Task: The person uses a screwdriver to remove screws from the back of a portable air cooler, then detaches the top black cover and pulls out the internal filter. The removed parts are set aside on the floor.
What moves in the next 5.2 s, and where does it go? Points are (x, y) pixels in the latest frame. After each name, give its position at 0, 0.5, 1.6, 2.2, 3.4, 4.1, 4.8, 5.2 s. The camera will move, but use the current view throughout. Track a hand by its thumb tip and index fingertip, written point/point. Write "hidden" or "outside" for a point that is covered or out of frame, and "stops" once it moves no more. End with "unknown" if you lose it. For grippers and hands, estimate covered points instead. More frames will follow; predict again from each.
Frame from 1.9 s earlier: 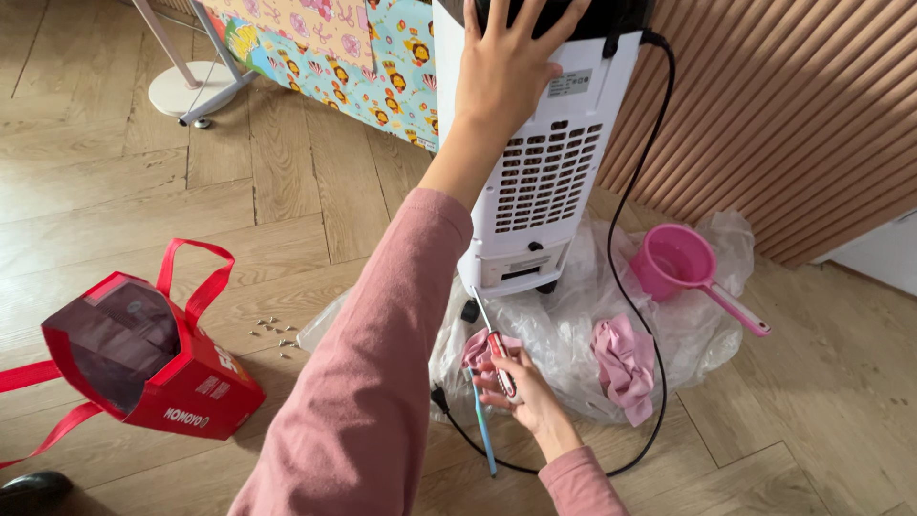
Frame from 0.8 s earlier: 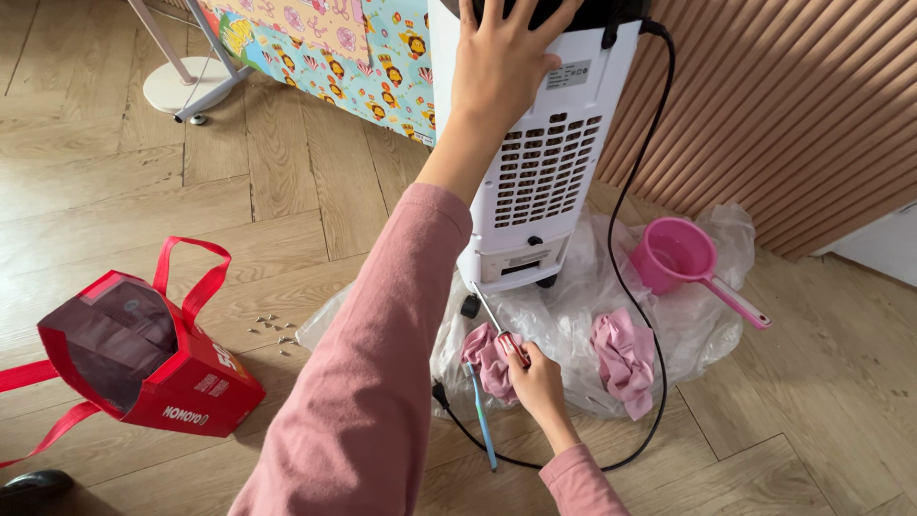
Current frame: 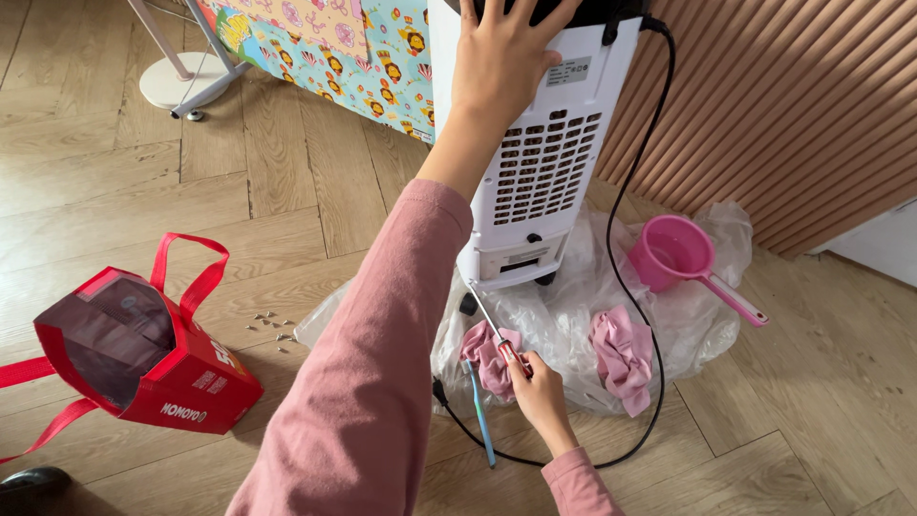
screwdriver with red stars-and-stripes handle: (502, 341) (447, 347) hidden hidden (607, 307) (606, 289) (588, 287) (587, 298)
left hand: (555, 53)/outside (518, 63)/outside (499, 21)/outside (500, 50)/(555, 9) (562, 112)/(573, 32) (565, 116)/(563, 36) (545, 247)/(587, 204) (529, 257)/(572, 218)
right hand: (511, 359)/(514, 365) (461, 361)/(468, 362) (280, 341)/(271, 345) (307, 321)/(309, 302) (614, 327)/(619, 320) (611, 317)/(618, 298) (598, 299)/(606, 311) (595, 314)/(601, 326)

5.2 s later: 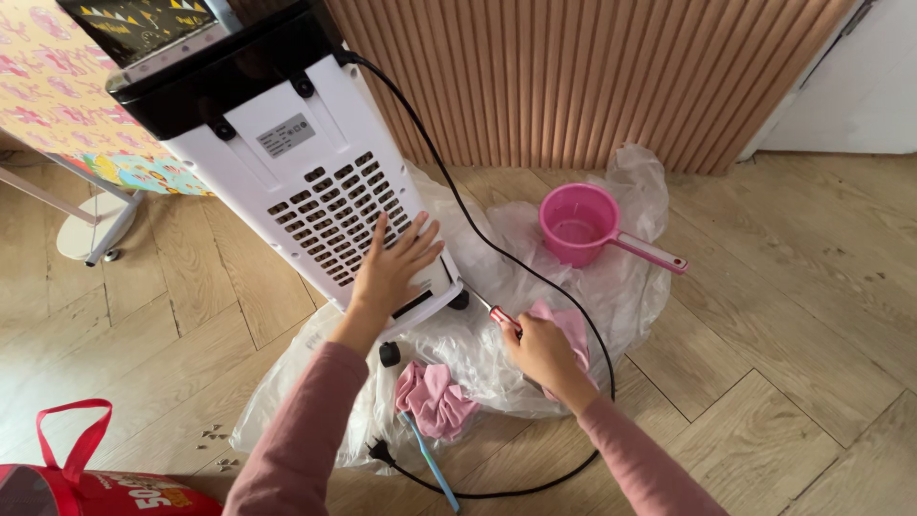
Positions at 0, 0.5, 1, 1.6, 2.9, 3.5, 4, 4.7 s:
screwdriver with red stars-and-stripes handle: (494, 311) (492, 305) (491, 316) (480, 333) (488, 335) (485, 328) stops
left hand: (420, 293)/(443, 241) (436, 256)/(445, 236) (438, 268)/(437, 259) (434, 278)/(433, 268) (431, 274)/(432, 268) stops
right hand: (505, 325)/(520, 334) (502, 325)/(514, 310) (502, 338)/(514, 345) (485, 366)/(489, 350) (499, 367)/(503, 339) (493, 349)/(497, 340) (487, 337)/(501, 351) (494, 352)/(499, 344)

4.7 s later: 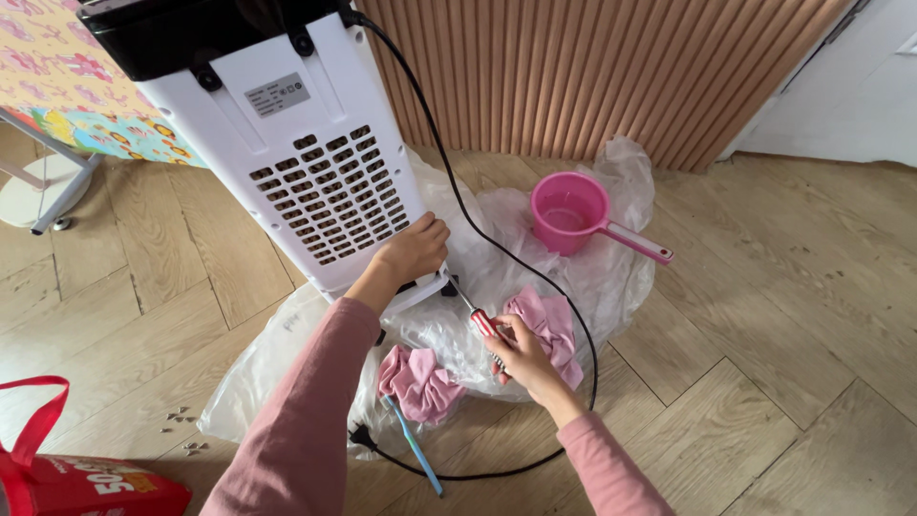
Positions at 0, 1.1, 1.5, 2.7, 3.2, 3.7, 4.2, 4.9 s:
screwdriver with red stars-and-stripes handle: (477, 315) (479, 307) (466, 317) (494, 353) (488, 362) (489, 360) (487, 350) (471, 331)
right hand: (487, 341)/(491, 333) (489, 326)/(497, 318) (466, 338)/(466, 340) (504, 377)/(510, 376) (497, 390)/(500, 383) (498, 392)/(506, 367) (491, 381)/(503, 356) (480, 346)/(478, 354)

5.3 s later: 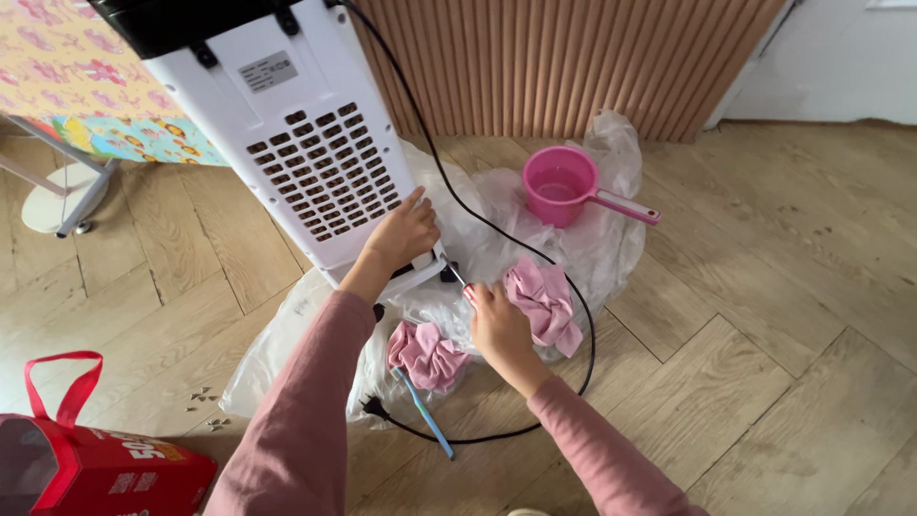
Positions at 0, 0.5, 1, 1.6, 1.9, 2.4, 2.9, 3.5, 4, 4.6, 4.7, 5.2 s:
screwdriver with red stars-and-stripes handle: (468, 292) (485, 295) (478, 288) (478, 282) (484, 279) (486, 262) (487, 246) (470, 282) (465, 302) (451, 291) (456, 289) (478, 289)
left hand: (419, 234)/(421, 232) (434, 248)/(440, 237) (490, 298)/(505, 301) (480, 281)/(494, 287) (488, 279)/(501, 283) (497, 259)/(512, 263) (472, 241)/(480, 238) (427, 277)/(428, 272) (425, 287)/(428, 283) (436, 280)/(438, 275) stops
right hand: (474, 310)/(480, 297) (504, 306)/(491, 320) (490, 303)/(493, 300) (487, 301)/(495, 294) (503, 299)/(497, 302) (511, 283)/(502, 264) (505, 266)/(496, 237) (487, 299)/(485, 280) (484, 335)/(470, 314) (472, 330)/(454, 323) (476, 331)/(455, 307) (494, 316)/(497, 297)

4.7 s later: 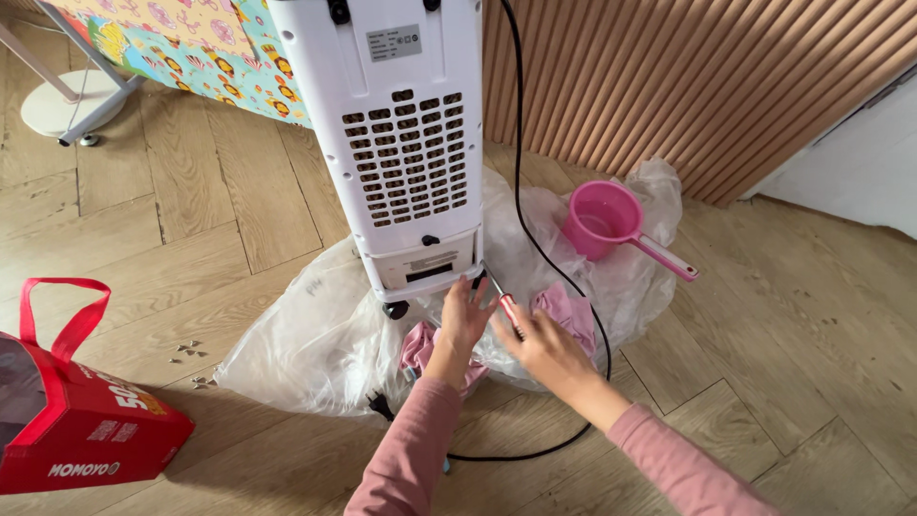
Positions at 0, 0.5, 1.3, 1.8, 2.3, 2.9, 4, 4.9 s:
screwdriver with red stars-and-stripes handle: (506, 298) (521, 301) (521, 304) (537, 320) (532, 350) (547, 358) (559, 349) (522, 322)
left hand: (464, 279)/(464, 274) (467, 281)/(468, 276) (464, 280)/(468, 277) (460, 279)/(463, 277) (460, 284)/(454, 281) (459, 281)/(459, 284) (462, 288)/(466, 295) (464, 290)/(467, 292)
right hand: (517, 344)/(502, 316) (531, 331)/(539, 313) (531, 332)/(545, 309) (542, 347)/(556, 336) (533, 377)/(553, 363) (547, 391)/(564, 375) (557, 377)/(571, 361) (527, 354)/(527, 348)

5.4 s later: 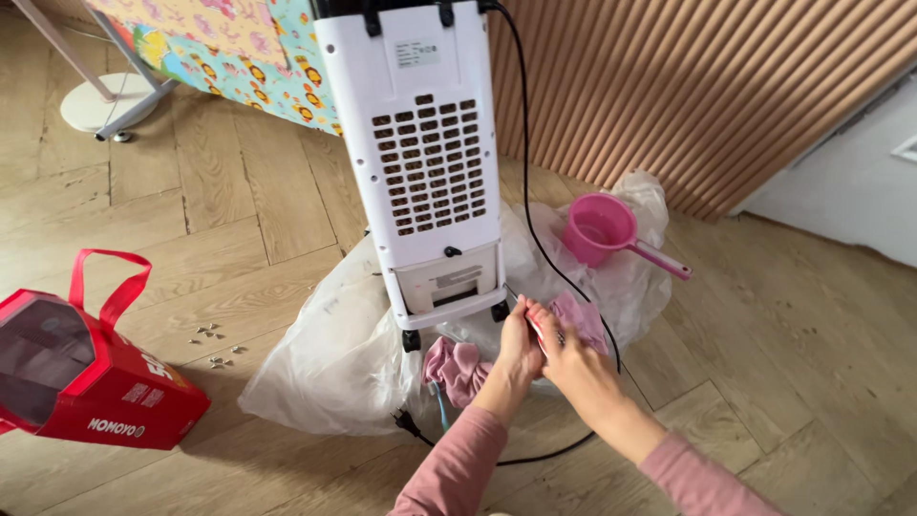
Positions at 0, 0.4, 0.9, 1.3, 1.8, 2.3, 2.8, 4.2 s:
left hand: (520, 295)/(528, 308) (525, 294)/(541, 309) (535, 289)/(536, 309) (536, 283)/(530, 307) (536, 286)/(531, 307) (532, 289)/(531, 305) (530, 296)/(532, 302) (519, 286)/(534, 285)
right hand: (544, 358)/(547, 324) (551, 363)/(546, 327) (543, 350)/(545, 317) (545, 354)/(559, 325) (545, 347)/(547, 318) (557, 346)/(550, 319) (557, 365)/(551, 335) (551, 347)/(574, 329)

